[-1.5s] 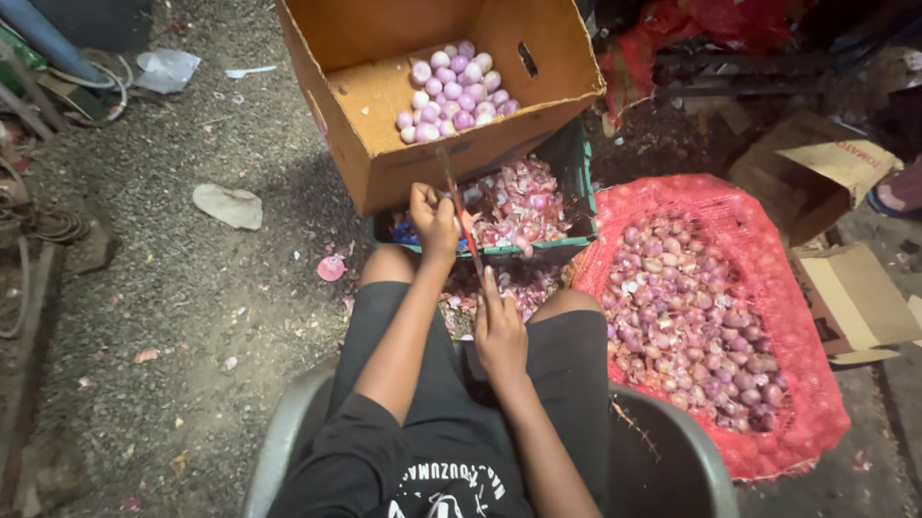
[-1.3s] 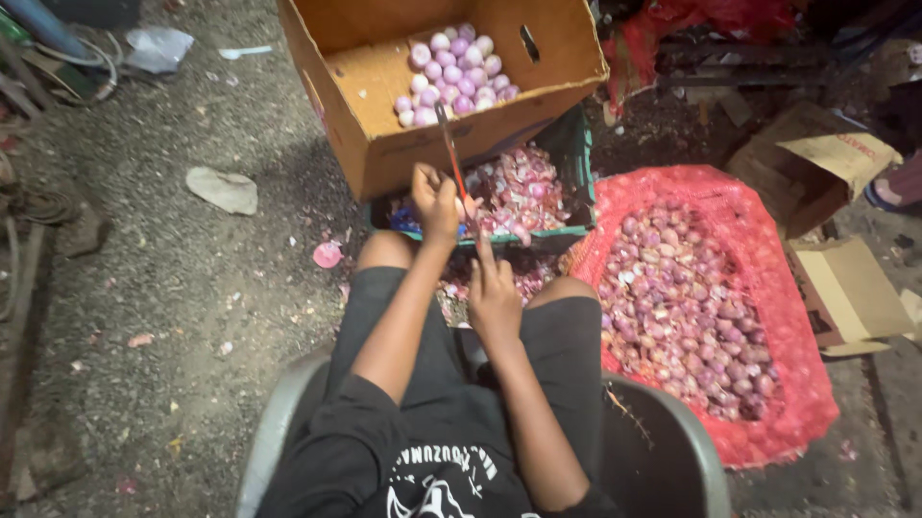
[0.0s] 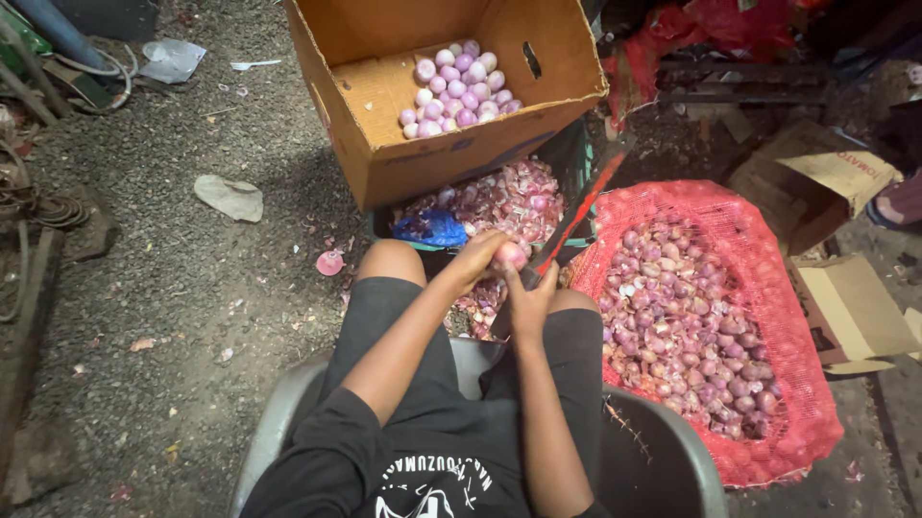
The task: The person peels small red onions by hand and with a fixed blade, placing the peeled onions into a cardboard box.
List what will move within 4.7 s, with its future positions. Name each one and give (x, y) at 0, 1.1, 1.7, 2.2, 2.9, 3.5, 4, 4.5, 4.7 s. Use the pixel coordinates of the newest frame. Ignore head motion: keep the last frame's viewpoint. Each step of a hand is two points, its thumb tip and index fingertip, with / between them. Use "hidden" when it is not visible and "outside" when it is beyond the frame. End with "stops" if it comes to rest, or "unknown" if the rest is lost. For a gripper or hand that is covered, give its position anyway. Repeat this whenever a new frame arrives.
long knife with red-edged blade: (565, 233) (442, 245) (451, 236) (452, 237) (516, 238) (537, 216) (465, 242) (446, 239) (454, 233)
small red onion: (510, 256) (436, 211) (449, 221) (457, 228) (444, 234) (497, 261) (435, 209) (447, 233) (447, 231)
left hand: (505, 237)/(516, 243) (418, 192)/(409, 184) (429, 202)/(421, 196) (432, 204)/(426, 198) (433, 214)/(422, 208) (498, 238)/(499, 239) (402, 176)/(434, 183) (422, 203)/(437, 205) (427, 199)/(433, 194)
right hand: (509, 263)/(536, 250) (462, 304)/(463, 272) (465, 298)/(469, 265) (471, 301)/(476, 267) (503, 283)/(517, 258) (495, 269)/(504, 260) (478, 303)/(470, 304) (460, 300)/(460, 283) (465, 297)/(460, 284)

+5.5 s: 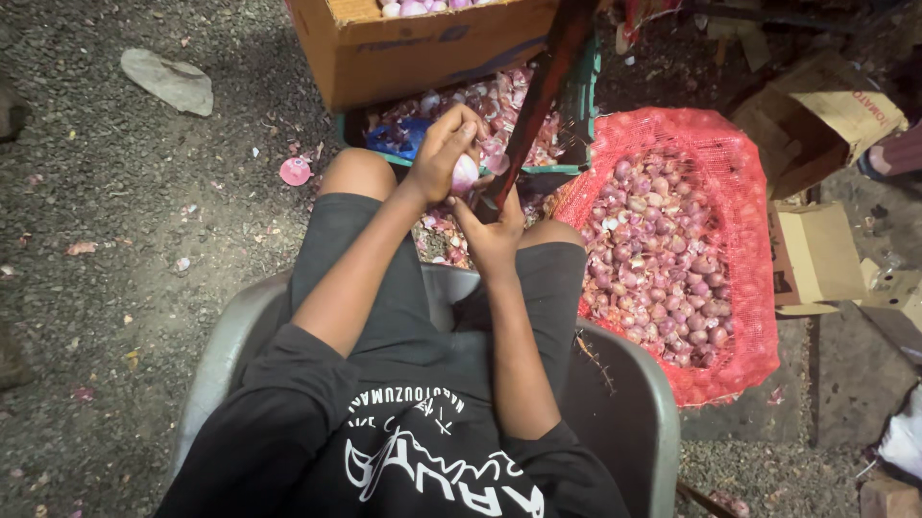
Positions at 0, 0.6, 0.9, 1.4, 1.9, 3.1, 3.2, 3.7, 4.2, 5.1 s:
long knife with red-edged blade: (530, 118) (509, 112) (501, 111) (461, 160) (460, 154) (529, 119) (527, 115) (502, 111) (515, 118) (572, 151)
small red onion: (462, 173) (466, 179) (453, 151) (443, 139) (443, 142) (467, 184) (467, 185) (465, 184) (468, 186) (473, 190)
left hand: (471, 127)/(478, 138) (472, 133)/(472, 138) (437, 106)/(448, 118) (429, 95)/(434, 107) (430, 99)/(432, 106) (483, 140)/(480, 143) (487, 145)/(481, 142) (479, 141)/(474, 141) (479, 144)/(477, 147) (493, 155)/(484, 164)
right hand: (454, 199)/(477, 187) (453, 206)/(476, 189) (465, 208)/(477, 198) (449, 230)/(456, 218) (443, 229)/(451, 215) (454, 207)/(479, 196) (455, 206)/(479, 196) (454, 213)/(475, 189) (468, 210)/(481, 196) (502, 210)/(514, 197)

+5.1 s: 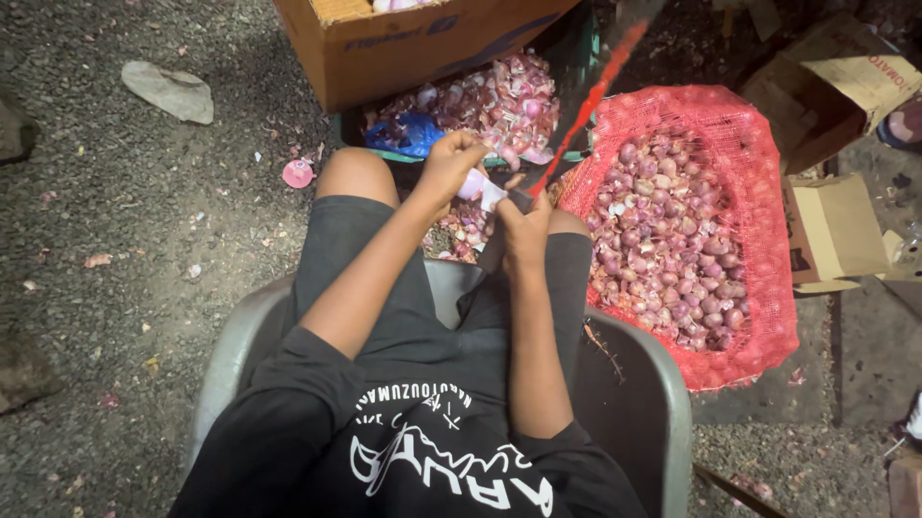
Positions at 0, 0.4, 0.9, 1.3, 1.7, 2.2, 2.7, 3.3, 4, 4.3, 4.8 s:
long knife with red-edged blade: (568, 137) (534, 116) (443, 129) (494, 147) (538, 120) (573, 129) (451, 138) (447, 139) (481, 115) (591, 155) (681, 162)
small red onion: (470, 183) (457, 160) (446, 140) (440, 142) (461, 165) (473, 165) (447, 142) (436, 135) (546, 214) hidden hidden
left hand: (487, 145)/(479, 155) (454, 115)/(448, 124) (431, 105)/(432, 118) (419, 102)/(417, 111) (459, 119)/(460, 118) (476, 118)/(474, 137) (418, 101)/(439, 123) (427, 104)/(426, 107) (458, 143)/(482, 152) (476, 157)/(495, 165) (482, 196)/(479, 191)
right hand: (499, 201)/(510, 187) (488, 181)/(497, 183) (458, 208)/(468, 186) (480, 188)/(492, 186) (475, 182)/(483, 170) (505, 177)/(509, 179) (458, 204)/(468, 174) (462, 209)/(475, 177) (482, 191)/(499, 163) (555, 172)/(572, 160) (624, 174)/(628, 175)

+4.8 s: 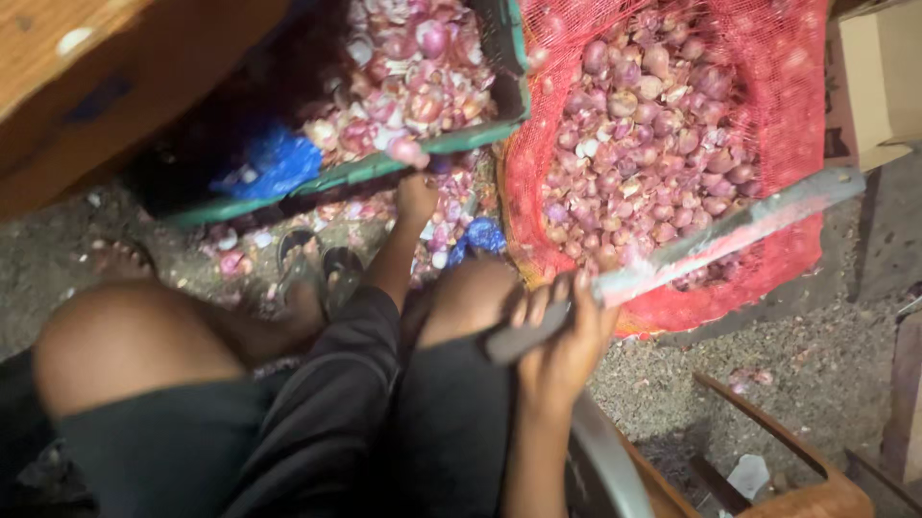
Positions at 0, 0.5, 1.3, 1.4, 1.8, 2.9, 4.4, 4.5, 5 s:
long knife with red-edged blade: (677, 262) (631, 250) (635, 241) (641, 241) (643, 212) (357, 289) (380, 215) (377, 212) (386, 205)
small red onion: hidden hidden (458, 181) (461, 189) (462, 216) (271, 502) (312, 332) (326, 320) (326, 337)
left hand: (431, 179)/(427, 170) (447, 181)/(432, 185) (463, 192)/(447, 178) (473, 189)/(456, 168) (445, 132)/(484, 162) (335, 328)/(347, 292) (340, 214)/(368, 227) (352, 207)/(373, 222) (356, 217)/(375, 247)
right hand: (586, 277)/(595, 265) (556, 274)/(568, 249) (560, 268)/(565, 263) (560, 263)/(576, 242) (518, 262)/(540, 249) (318, 405)/(348, 353) (336, 328)/(359, 286) (336, 322)/(357, 291) (332, 329)/(358, 306)

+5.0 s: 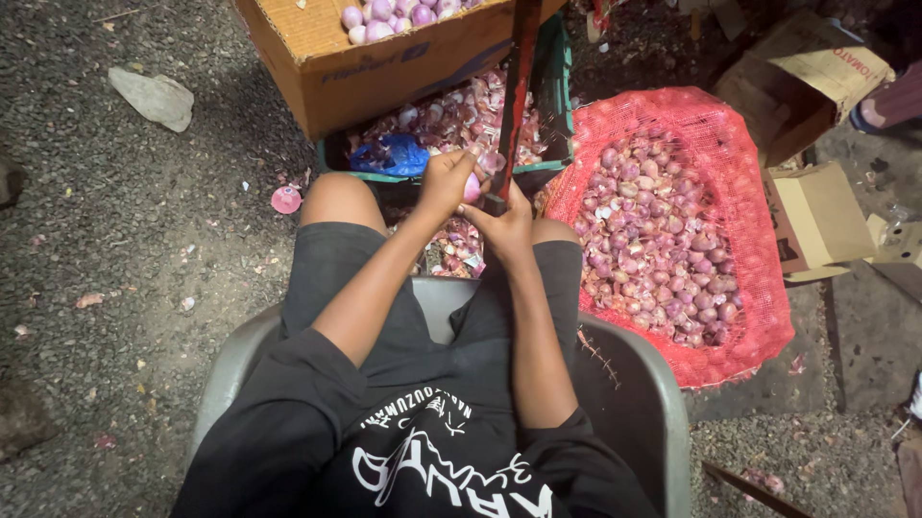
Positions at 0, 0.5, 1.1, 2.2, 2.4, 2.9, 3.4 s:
long knife with red-edged blade: (514, 108) (542, 120) (516, 115) (510, 115) (508, 116) (568, 123) (554, 166)
small red onion: (470, 186) (474, 177) (472, 176) (472, 177) (470, 181) (453, 158) (468, 84)
left hand: (476, 147)/(481, 176) (467, 136)/(479, 171) (462, 131)/(480, 169) (469, 131)/(484, 169) (455, 132)/(479, 171) (432, 129)/(460, 137) (436, 70)/(461, 65)
right hand: (460, 207)/(479, 189) (480, 194)/(493, 181) (479, 198)/(491, 198) (475, 198)/(490, 182) (470, 202)/(489, 192) (504, 199)/(519, 190) (509, 200)/(515, 189)

